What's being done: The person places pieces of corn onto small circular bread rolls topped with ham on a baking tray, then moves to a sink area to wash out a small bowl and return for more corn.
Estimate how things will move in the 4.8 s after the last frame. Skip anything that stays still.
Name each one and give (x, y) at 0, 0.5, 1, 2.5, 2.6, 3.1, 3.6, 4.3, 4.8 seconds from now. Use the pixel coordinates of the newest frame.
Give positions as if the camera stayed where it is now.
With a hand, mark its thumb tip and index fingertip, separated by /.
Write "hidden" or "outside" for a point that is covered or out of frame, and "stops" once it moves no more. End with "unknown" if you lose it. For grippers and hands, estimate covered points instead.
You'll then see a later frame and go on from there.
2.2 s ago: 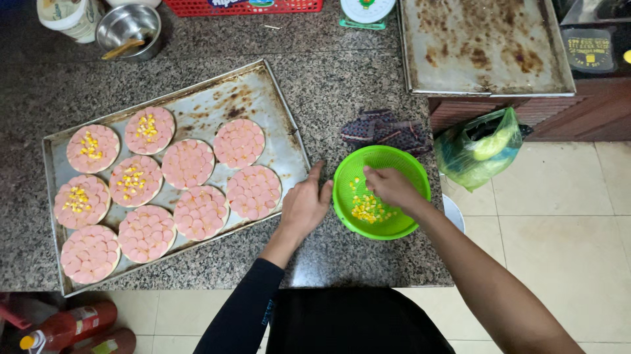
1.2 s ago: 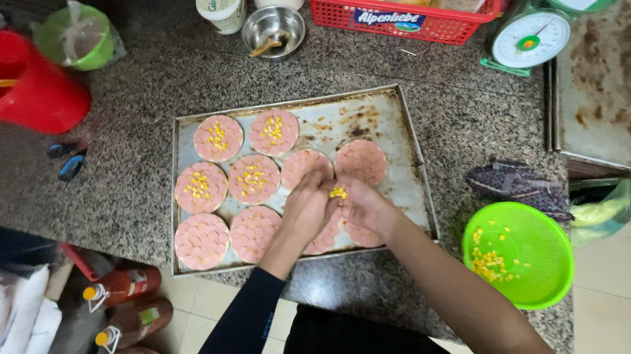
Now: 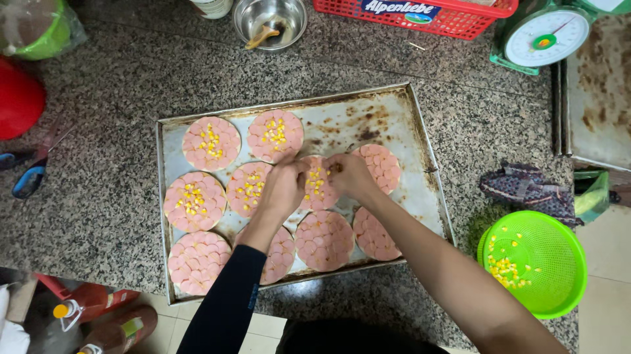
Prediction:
left hand: (301, 174)/(307, 167) (298, 180)/(311, 166) (305, 188)/(315, 177) (309, 162)/(313, 156) (328, 162)/(330, 153) (469, 231)/(461, 215) (485, 253)/(475, 243) (491, 261)/(476, 249) (499, 265)/(485, 256)
right hand: (332, 174)/(327, 164) (330, 168)/(324, 165) (329, 166)/(325, 166) (353, 173)/(347, 171) (372, 173)/(364, 171) (517, 225)/(511, 228) (488, 254)/(485, 249) (500, 269)/(490, 272) (498, 241)/(490, 243)

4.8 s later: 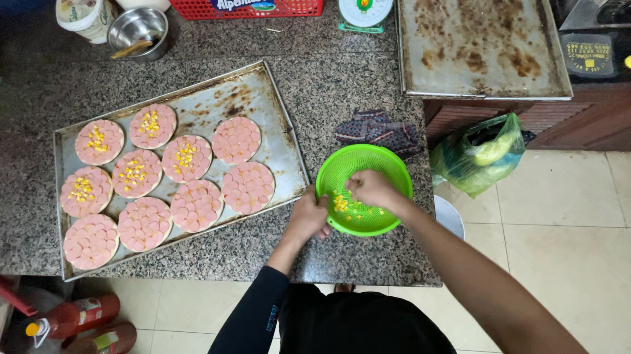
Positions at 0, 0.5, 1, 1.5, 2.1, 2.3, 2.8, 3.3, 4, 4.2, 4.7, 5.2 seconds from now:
handful of corn kernels: (355, 187) (354, 187) (310, 176) (254, 155) (239, 137) (239, 139) (238, 136) (236, 133) stops
left hand: (325, 195)/(322, 193) (313, 183)/(300, 169) (305, 177)/(303, 154) (238, 153)/(237, 142) (224, 130)/(229, 121) (222, 123)/(228, 117) (213, 131)/(223, 125) (209, 130)/(217, 124) (209, 118)/(218, 110) (210, 121)/(221, 112) (210, 122)/(218, 113) (187, 117)/(195, 112)
right hand: (345, 182)/(347, 187) (348, 183)/(349, 191) (305, 162)/(298, 158) (248, 136)/(238, 141) (247, 138)/(250, 139) (247, 131)/(250, 127) (248, 131)/(249, 129) (254, 128)/(252, 126) (244, 120)/(247, 126) (240, 119)/(245, 126) (243, 137)/(251, 136) (257, 126)/(258, 139)

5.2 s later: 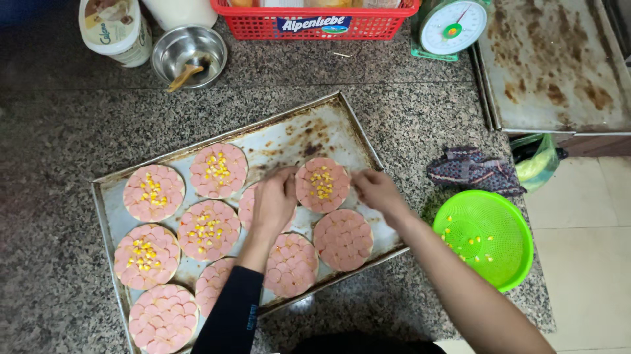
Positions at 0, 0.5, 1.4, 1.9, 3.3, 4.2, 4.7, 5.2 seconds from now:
green plastic colander: (482, 242) (482, 242) (485, 242) (476, 238) (460, 234) (477, 235) stops
handful of corn kernels: hidden hidden hidden hidden (458, 237) (287, 271) (146, 335) (140, 348)
left hand: (289, 176)/(294, 168) (417, 233)/(407, 216) (455, 263)/(433, 246) (448, 262)/(429, 247) (453, 263)/(432, 255) (305, 331)/(279, 307) outside/(131, 340) outside/(124, 345)
right hand: (354, 174)/(353, 188) (473, 213)/(468, 213) (474, 231)/(475, 228) (454, 266)/(446, 261) (450, 225)/(451, 235) (273, 243)/(259, 257) (138, 314)/(124, 323) (147, 325)/(138, 321)

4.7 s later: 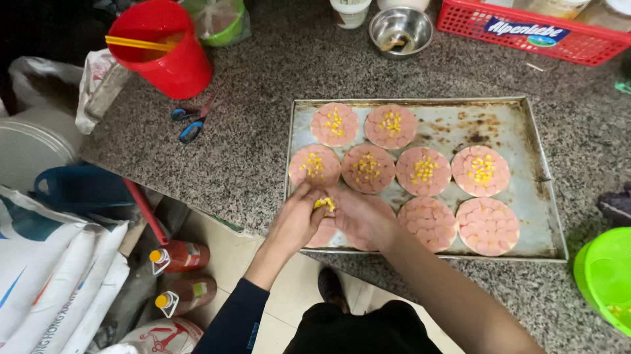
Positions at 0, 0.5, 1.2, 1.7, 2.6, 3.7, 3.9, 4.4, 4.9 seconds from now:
green plastic colander: (611, 280) (611, 280) (611, 280) (611, 280) (611, 280) (611, 280) (611, 280) (622, 258) outside
handful of corn kernels: (324, 204) (316, 212) (316, 218) (317, 217) (313, 211) (331, 214) stops
left hand: (325, 208)/(327, 195) (316, 209)/(320, 197) (305, 200)/(310, 190) (309, 215)/(314, 207) (292, 209)/(299, 202) (431, 224)/(436, 216) (538, 252)/(549, 243) (629, 262)/(601, 236) (627, 261)/(616, 234)
right hand: (326, 186)/(314, 188) (320, 201)/(309, 198) (322, 199)/(318, 196) (328, 213)/(324, 206) (331, 202)/(329, 198) (443, 206)/(423, 217) (555, 241)/(532, 247) (616, 249)/(615, 242) outside

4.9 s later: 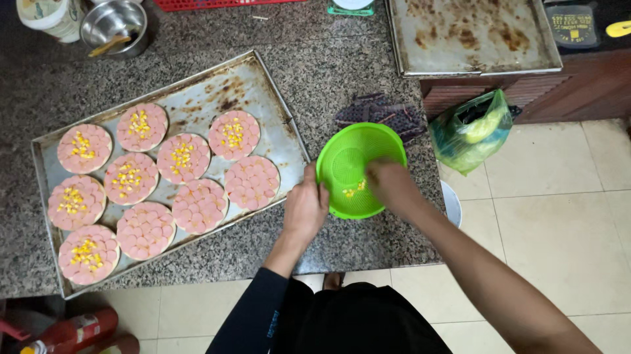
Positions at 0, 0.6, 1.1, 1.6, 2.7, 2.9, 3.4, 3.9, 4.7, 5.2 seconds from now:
handful of corn kernels: (354, 189) (349, 204) (363, 201) (395, 168) (426, 186) (424, 183) (303, 177) (170, 227) (160, 229) (149, 232)
left hand: (322, 185)/(313, 165) (325, 185)/(316, 163) (328, 188)/(323, 177) (315, 178)/(304, 158) (372, 184)/(371, 188) (370, 181)/(369, 180) (284, 180)/(292, 171) (146, 243)/(139, 228) (135, 236)/(139, 228) (117, 237)/(123, 226)
right hand: (369, 181)/(366, 178) (341, 201)/(344, 198) (357, 197)/(362, 208) (391, 136)/(392, 155) (441, 168)/(415, 172) (441, 164)/(413, 169) (311, 155)/(292, 164) (163, 214)/(154, 224) (168, 223)/(165, 218) (167, 223)/(162, 219)

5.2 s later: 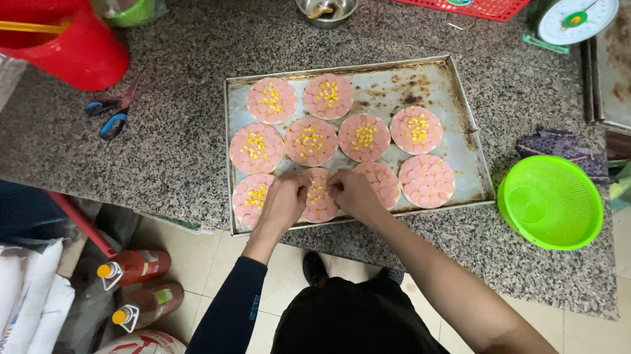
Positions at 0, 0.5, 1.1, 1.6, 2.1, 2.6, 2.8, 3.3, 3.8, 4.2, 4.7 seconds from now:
green plastic colander: (550, 203) (550, 203) (550, 203) (550, 203) (550, 203) (550, 203) (550, 203) (550, 203) (559, 207) outside outside
left hand: (303, 188)/(309, 180) (307, 185)/(318, 177) (307, 187)/(311, 180) (298, 182)/(303, 173) (304, 195)/(303, 193) (300, 193)/(305, 185) (311, 194)/(318, 183) (407, 193)/(417, 182) (552, 236)/(552, 213) outside outside
right hand: (335, 189)/(329, 184) (330, 186)/(323, 184) (323, 177)/(321, 175) (337, 168)/(326, 167) (333, 180)/(325, 180) (342, 174)/(333, 169) (361, 172)/(352, 169) (545, 223)/(542, 229) (588, 247)/(595, 240) outside outside

